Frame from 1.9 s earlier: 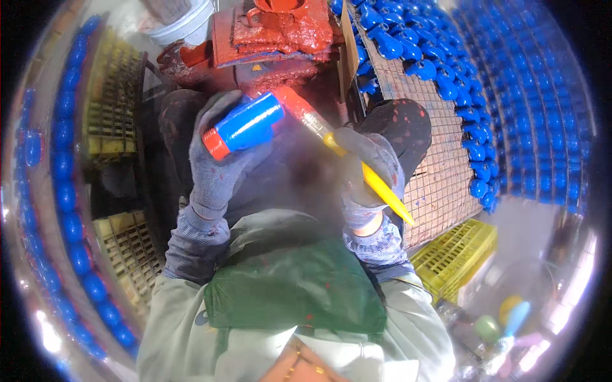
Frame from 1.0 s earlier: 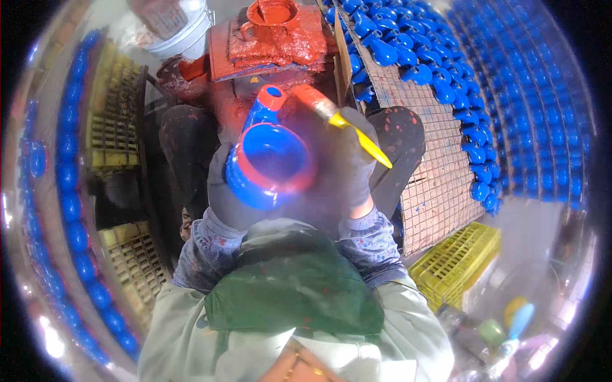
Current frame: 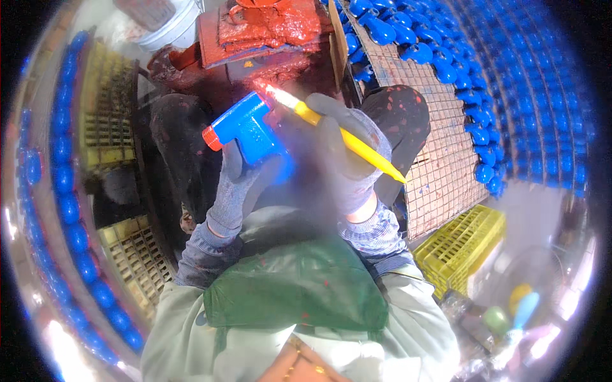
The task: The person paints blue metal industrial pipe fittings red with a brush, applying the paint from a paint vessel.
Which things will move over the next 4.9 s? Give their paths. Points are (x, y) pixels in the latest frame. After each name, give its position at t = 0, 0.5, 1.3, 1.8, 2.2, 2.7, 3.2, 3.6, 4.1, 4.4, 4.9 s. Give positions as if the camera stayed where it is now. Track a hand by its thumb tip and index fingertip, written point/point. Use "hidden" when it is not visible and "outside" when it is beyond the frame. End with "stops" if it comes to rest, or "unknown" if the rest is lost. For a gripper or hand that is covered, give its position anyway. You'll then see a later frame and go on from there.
yellow-handled paintbrush: (325, 126) (302, 121) (353, 105) (352, 134) (343, 150) (286, 236) (293, 216) (295, 235) (326, 162) (305, 130) (282, 140)
blue metal pipe fitting: (252, 138) (257, 134) (217, 127) (214, 130) (211, 123) (191, 97) (173, 114) (169, 110) (94, 135) (40, 225) (42, 253)
left hand: (265, 159)/(252, 123) (233, 130)/(267, 127) (223, 135)/(206, 105) (219, 145)/(208, 116) (215, 136)/(215, 111) (175, 136)/(192, 127) (188, 137)/(195, 134) (185, 124)/(173, 115) (118, 162)/(99, 138) (47, 230)/(40, 221) (49, 247)/(38, 258)
right hand: (331, 138)/(325, 113) (298, 132)/(297, 117) (363, 115)/(358, 100) (363, 133)/(354, 144) (350, 149)/(353, 154) (289, 256)/(270, 239) (292, 244)/(273, 232) (297, 260)/(282, 241) (345, 160)/(337, 156) (314, 125)/(310, 121) (288, 135)/(286, 132)

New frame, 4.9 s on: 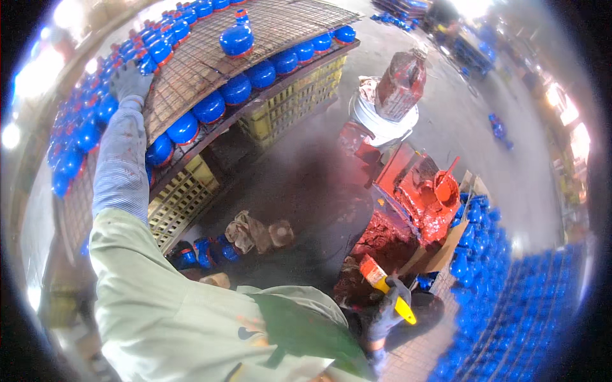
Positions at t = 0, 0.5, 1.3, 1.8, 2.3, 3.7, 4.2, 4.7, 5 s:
yellow-handled paintbrush: (386, 288) (382, 285) (394, 286) (426, 330) (421, 330) (461, 295) (462, 301) (455, 319) (437, 315)
paint-stained scissors: hidden hidden hidden (307, 369) (307, 369) (307, 369) (287, 355) (299, 366) (391, 376)
left hand: (151, 75)/(135, 58) (251, 45)/(236, 25) unknown
right hand: (393, 291)/(390, 286) (388, 287)/(385, 283) (387, 286)/(399, 277) (416, 330)/(435, 321) (406, 331)/(426, 327) (309, 370)/(311, 367) (280, 343)/(273, 344) (285, 365)/(291, 369) (364, 377)/(378, 381)

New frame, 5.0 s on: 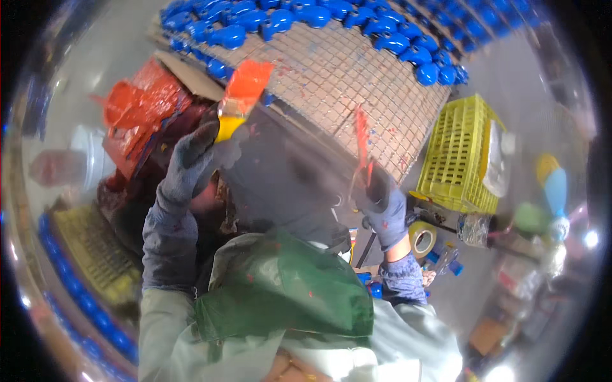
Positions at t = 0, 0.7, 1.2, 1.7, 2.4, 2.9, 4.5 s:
yellow-handled paintbrush: (232, 117) (193, 238) (188, 247) (191, 248) (191, 251) (192, 252) (204, 183)
paint-stained scissors: (362, 160) (252, 192) (212, 226) (216, 223) (212, 226) (215, 225) hidden
left hand: (226, 149)/(234, 130) (188, 265)/(196, 252) (187, 272)/(192, 259) (188, 271)/(194, 259) (184, 273)/(192, 262) (182, 272)/(190, 261) (201, 198)/(209, 177)
right hand: (355, 197)/(373, 171) (256, 224)/(245, 207) (238, 256)/(213, 233) (244, 253)/(223, 231) (250, 265)/(223, 242) (253, 263)/(224, 237) (346, 200)/(349, 188)

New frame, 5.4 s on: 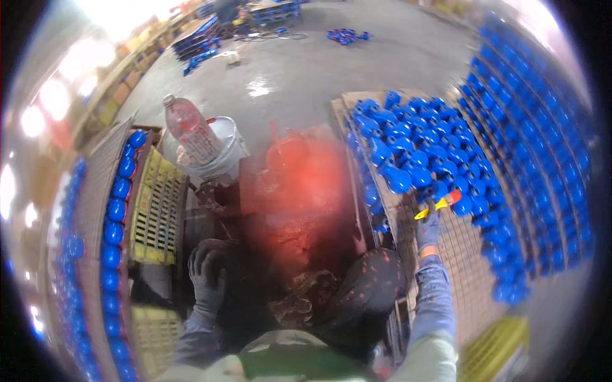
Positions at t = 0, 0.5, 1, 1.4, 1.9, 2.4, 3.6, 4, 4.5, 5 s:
yellow-handled paintbrush: (439, 204) (437, 186) (439, 184) (446, 190) (450, 201) (460, 265) (313, 155) (334, 160) (324, 171) (304, 201)
blue metal pipe fitting: (427, 194) (427, 194) (427, 194) (432, 196) (437, 204) (424, 293) (182, 201) (194, 202) (247, 225) (257, 229)
left hand: (221, 270)/(215, 255) (212, 275)/(202, 261) (211, 275)/(202, 260) (213, 273)/(205, 259) (208, 275)/(198, 262) (312, 304)/(315, 270) (173, 204)/(168, 191) (195, 206)/(182, 193) (259, 227)/(243, 195) (261, 229)/(256, 200)
right hand: (422, 215)/(427, 200) (427, 202)/(428, 190) (426, 198)/(429, 184) (428, 198)/(434, 185) (436, 211)/(440, 201) (434, 281)/(446, 269) (307, 156)/(311, 151) (339, 156)/(338, 153) (336, 161)/(321, 157) (302, 195)/(310, 182)

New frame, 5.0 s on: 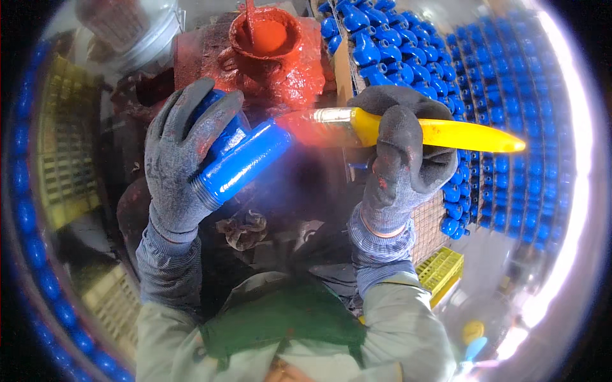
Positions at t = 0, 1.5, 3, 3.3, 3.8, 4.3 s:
yellow-handled paintbrush: (387, 129) (370, 59) (379, 63) (380, 121) (371, 124) (373, 144)
blue metal pipe fitting: (234, 153) (210, 161) (234, 163) (262, 166) (256, 162) (207, 99)
left hand: (241, 150)/(236, 98) (138, 131)/(218, 91) (259, 168)/(180, 108) (242, 171)/(235, 134) (231, 159)/(212, 106) (239, 165)/(213, 120)
right hand: (391, 119)/(403, 95) (366, 57)/(365, 48) (421, 69)/(391, 37) (443, 126)/(393, 92) (394, 113)/(396, 103) (389, 134)/(375, 139)

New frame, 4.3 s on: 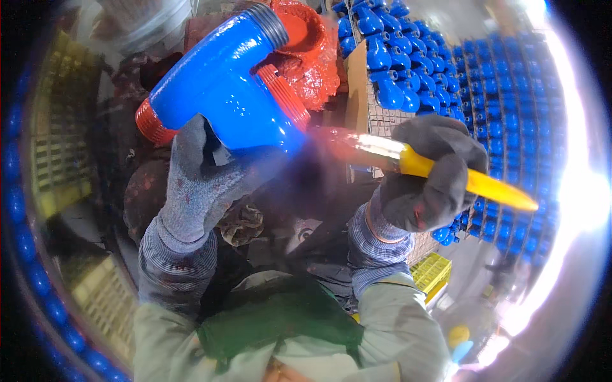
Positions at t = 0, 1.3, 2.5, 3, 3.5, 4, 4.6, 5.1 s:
yellow-handled paintbrush: (413, 162) (360, 70) (424, 102) (416, 116) (346, 87) (407, 99) (446, 147) (400, 225)
blue metal pipe fitting: (229, 91) (231, 102) (269, 131) (273, 120) (253, 121) (267, 163) (264, 117) (260, 176)
left hand: (259, 165)/(234, 114) (192, 117)/(224, 94) (285, 178)/(264, 100) (286, 175)/(266, 114) (217, 122)/(266, 109) (219, 138)/(298, 152) (279, 131)/(250, 72) (259, 178)/(276, 169)
right hand: (431, 156)/(412, 156) (389, 72)/(359, 60) (462, 98)/(426, 70) (429, 107)/(427, 93) (344, 92)/(344, 75) (418, 87)/(400, 86) (467, 161)/(453, 135) (389, 223)/(403, 208)

